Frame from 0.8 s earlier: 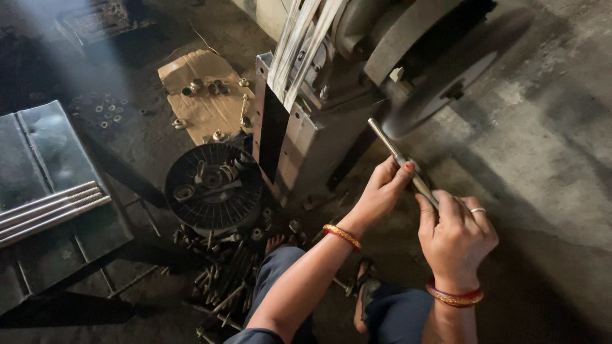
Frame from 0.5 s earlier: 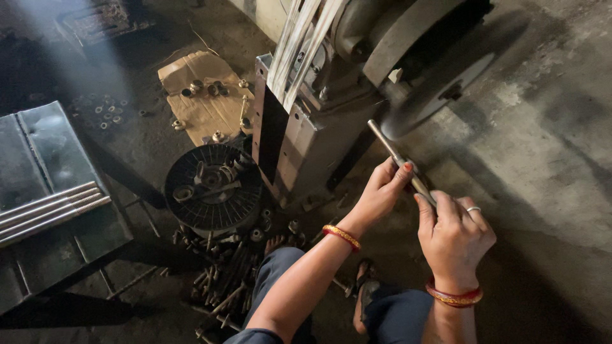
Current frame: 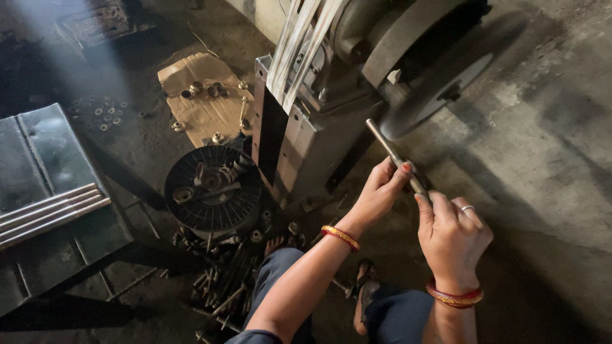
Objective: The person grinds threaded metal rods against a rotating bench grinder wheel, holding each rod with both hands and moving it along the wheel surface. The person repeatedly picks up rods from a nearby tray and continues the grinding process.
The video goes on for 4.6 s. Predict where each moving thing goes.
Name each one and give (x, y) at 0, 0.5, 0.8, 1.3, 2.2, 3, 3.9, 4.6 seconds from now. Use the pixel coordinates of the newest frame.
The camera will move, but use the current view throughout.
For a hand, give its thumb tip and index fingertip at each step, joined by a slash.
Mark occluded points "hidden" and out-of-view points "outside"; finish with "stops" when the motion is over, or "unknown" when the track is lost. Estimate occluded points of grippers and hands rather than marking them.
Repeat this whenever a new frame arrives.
left hand: (408, 166)/(412, 171) (408, 166)/(411, 170) (406, 165)/(413, 169) (410, 166)/(415, 175) (410, 164)/(415, 171) (411, 168)/(417, 176) (411, 171)/(417, 179) (421, 177)/(424, 182)
right hand: (419, 193)/(431, 197) (420, 193)/(432, 199) (419, 194)/(431, 196) (425, 197)/(436, 198) (416, 193)/(431, 196) (421, 198)/(435, 200) (420, 202)/(434, 202) (430, 207)/(436, 207)

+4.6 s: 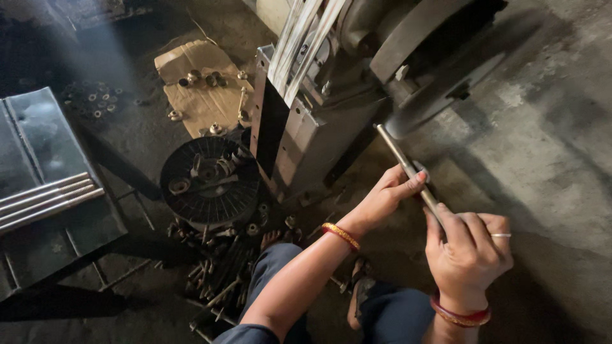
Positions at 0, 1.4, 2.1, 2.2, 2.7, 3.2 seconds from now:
threaded metal rod: (415, 178) (406, 162) (407, 163) (408, 164) (404, 160) (409, 166)
left hand: (423, 177)/(425, 182) (416, 165)/(421, 171) (416, 162)/(417, 166) (418, 166)/(419, 169) (413, 162)/(416, 165) (417, 169)/(419, 168)
right hand: (431, 208)/(438, 208) (422, 184)/(437, 190) (418, 183)/(431, 186) (423, 185)/(435, 188) (415, 181)/(433, 187) (419, 185)/(433, 195)

